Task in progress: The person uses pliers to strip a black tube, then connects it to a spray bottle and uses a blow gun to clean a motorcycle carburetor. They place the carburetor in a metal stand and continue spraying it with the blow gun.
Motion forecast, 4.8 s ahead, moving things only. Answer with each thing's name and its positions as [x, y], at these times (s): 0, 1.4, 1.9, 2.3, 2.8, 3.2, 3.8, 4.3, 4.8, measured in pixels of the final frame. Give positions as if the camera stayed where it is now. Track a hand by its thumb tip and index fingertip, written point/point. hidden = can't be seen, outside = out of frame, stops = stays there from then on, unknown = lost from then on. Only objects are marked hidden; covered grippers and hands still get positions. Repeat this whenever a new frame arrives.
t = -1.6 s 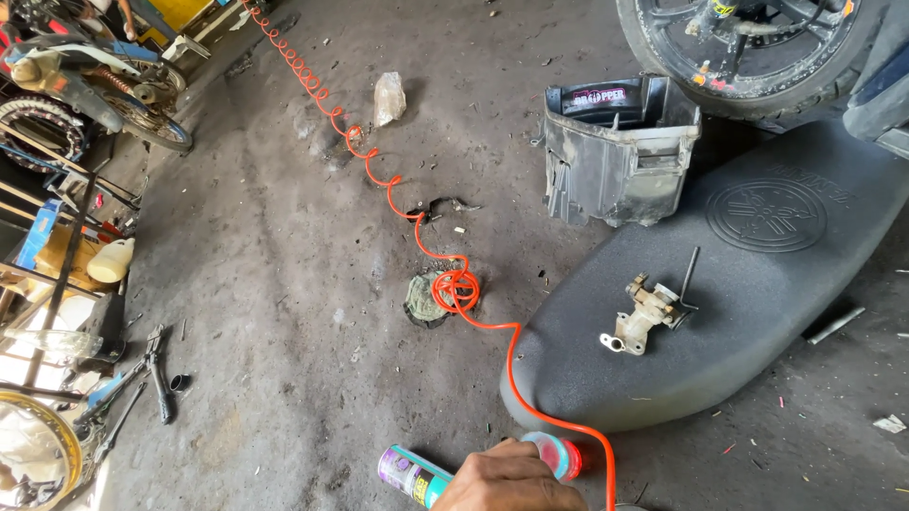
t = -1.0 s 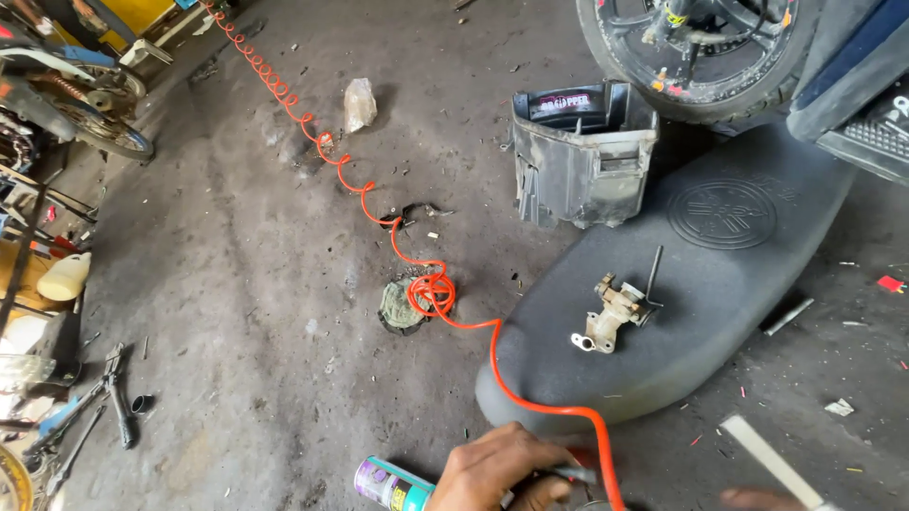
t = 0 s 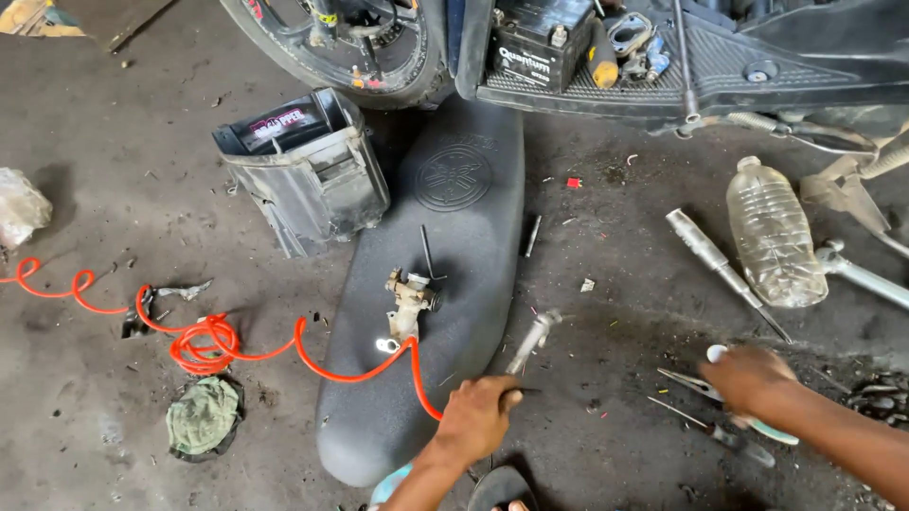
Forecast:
green-handled needle-nose pliers: [727, 402] [655, 404] [668, 406] [684, 384] [687, 408] [689, 388] [688, 410] [677, 396] [687, 399]
silver air blow gun: [533, 341] [544, 301] [576, 306] [528, 292] [571, 311] [543, 311] [556, 315] [538, 314] [556, 305]
orange coiled air hose: [206, 345] [264, 330] [282, 322] [277, 321] [275, 330] stops
small plastic bottle of pink liquid: [392, 485] [392, 485] [392, 485] [392, 485] [392, 485] [392, 485] [392, 485] [510, 450] [502, 448]
thin black tube: [525, 390] [618, 385] [631, 404] [605, 383] [618, 422] [620, 426] [616, 441] [619, 417] [628, 423]
left hand: [514, 391]/[516, 393] [616, 394]/[616, 394] [636, 404]/[638, 407] [604, 394]/[611, 374] [618, 429]/[622, 407] [621, 431]/[622, 409] [620, 442]/[621, 433] [637, 418]/[629, 396] [674, 458]/[620, 403]
right hand: [727, 418]/[716, 387] [656, 452]/[622, 429] [633, 441]/[634, 419] [668, 435]/[643, 415] [642, 438]/[647, 420] [655, 428]/[655, 437] [653, 450]/[672, 464] [646, 440]/[658, 430] [652, 441]/[660, 427]

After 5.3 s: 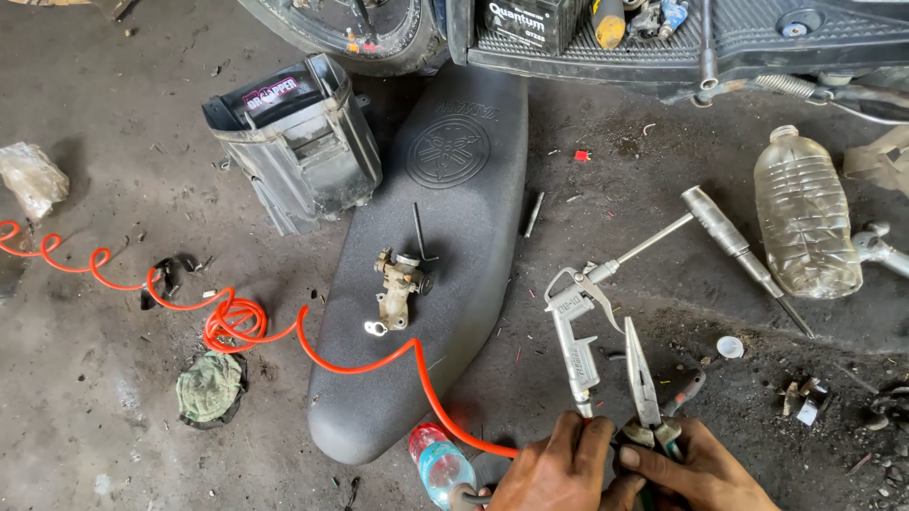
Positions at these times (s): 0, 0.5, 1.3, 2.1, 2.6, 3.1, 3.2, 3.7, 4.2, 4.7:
green-handled needle-nose pliers: [650, 423] [662, 441] [648, 439] [657, 436] [662, 416] [683, 434] [686, 436] [677, 425] [655, 456] [649, 455]
silver air blow gun: [571, 308] [582, 321] [554, 323] [553, 317] [558, 312] [515, 332] [519, 343] [551, 313] [510, 306] [521, 309]
left hand: [639, 478]/[605, 434] [629, 477]/[591, 447] [606, 452]/[594, 418] [595, 445]/[597, 420] [614, 457]/[615, 445] [610, 442]/[587, 444] [609, 440]/[596, 448] [620, 453]/[614, 433] [600, 445]/[592, 422] [607, 446]/[596, 429]
right hand: [632, 455]/[643, 440] [628, 466]/[645, 445] [640, 463]/[618, 424] [642, 459]/[615, 404] [636, 460]/[627, 433] [628, 469]/[635, 420] [625, 461]/[638, 412] [652, 447]/[632, 408] [640, 471]/[624, 409] [633, 473]/[617, 416]

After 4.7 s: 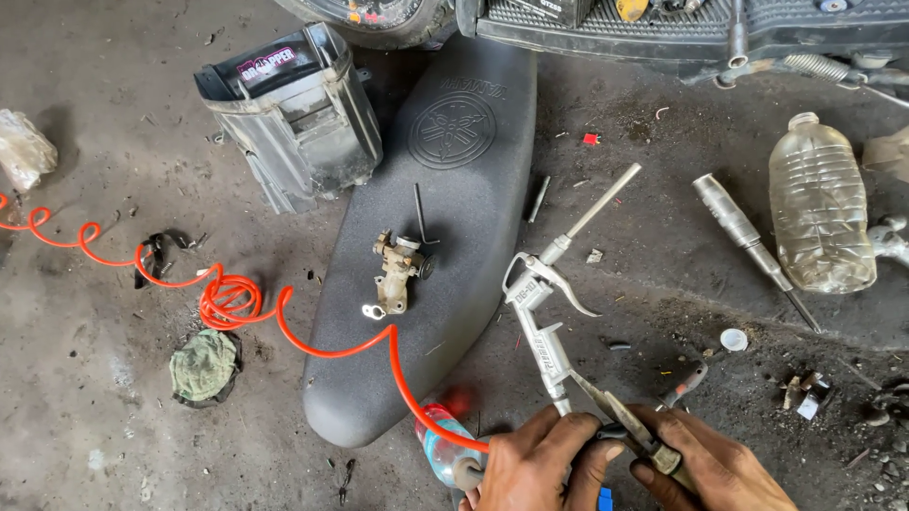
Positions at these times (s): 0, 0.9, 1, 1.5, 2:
green-handled needle-nose pliers: [653, 447] [654, 451] [656, 449] [671, 432] [699, 420]
silver air blow gun: [530, 295] [530, 297] [531, 296] [491, 321] [501, 306]
left hand: [615, 440]/[604, 422] [622, 443]/[606, 427] [622, 439]/[607, 428] [624, 451]/[614, 428] [630, 457]/[625, 421]
right hand: [636, 465]/[621, 406] [638, 462]/[622, 416] [633, 460]/[627, 417] [650, 476]/[634, 424] [650, 456]/[660, 408]

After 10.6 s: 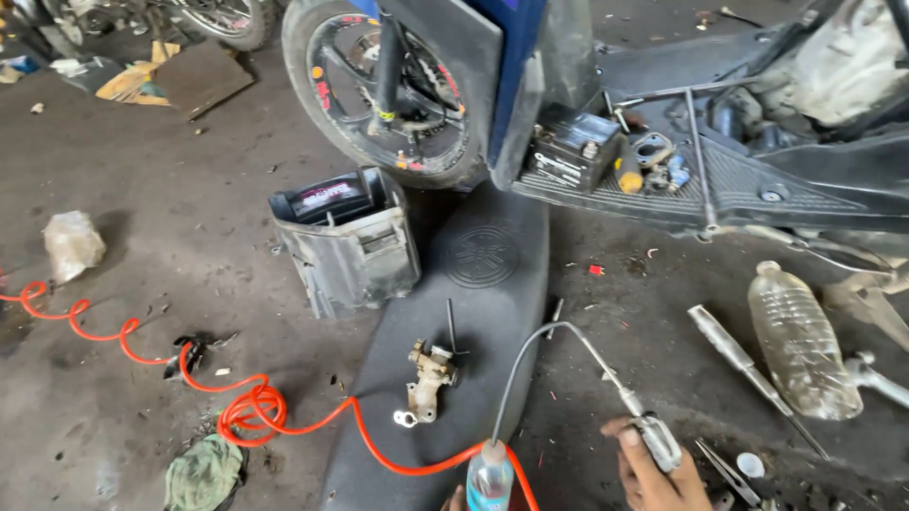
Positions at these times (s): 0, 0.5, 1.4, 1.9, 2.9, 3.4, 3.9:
silver air blow gun: [650, 433] [697, 422] [699, 421] [683, 423] [699, 474] [688, 494] [690, 476]
orange coiled air hose: [253, 414] [268, 413] [270, 410] [285, 405] [289, 394] [290, 395] [282, 397]
small plastic bottle of pink liquid: hidden [528, 432] [547, 411] [558, 477] [504, 501] stops
thin black tube: [527, 346] [607, 320] [631, 321] [593, 349] [590, 391] [582, 420] [550, 380]
right hand: [626, 430]/[602, 433] [675, 414]/[651, 418] [679, 411]/[685, 454] [665, 423]/[657, 413] [682, 485]/[661, 454] [672, 507]/[637, 479] [686, 485]/[647, 452]

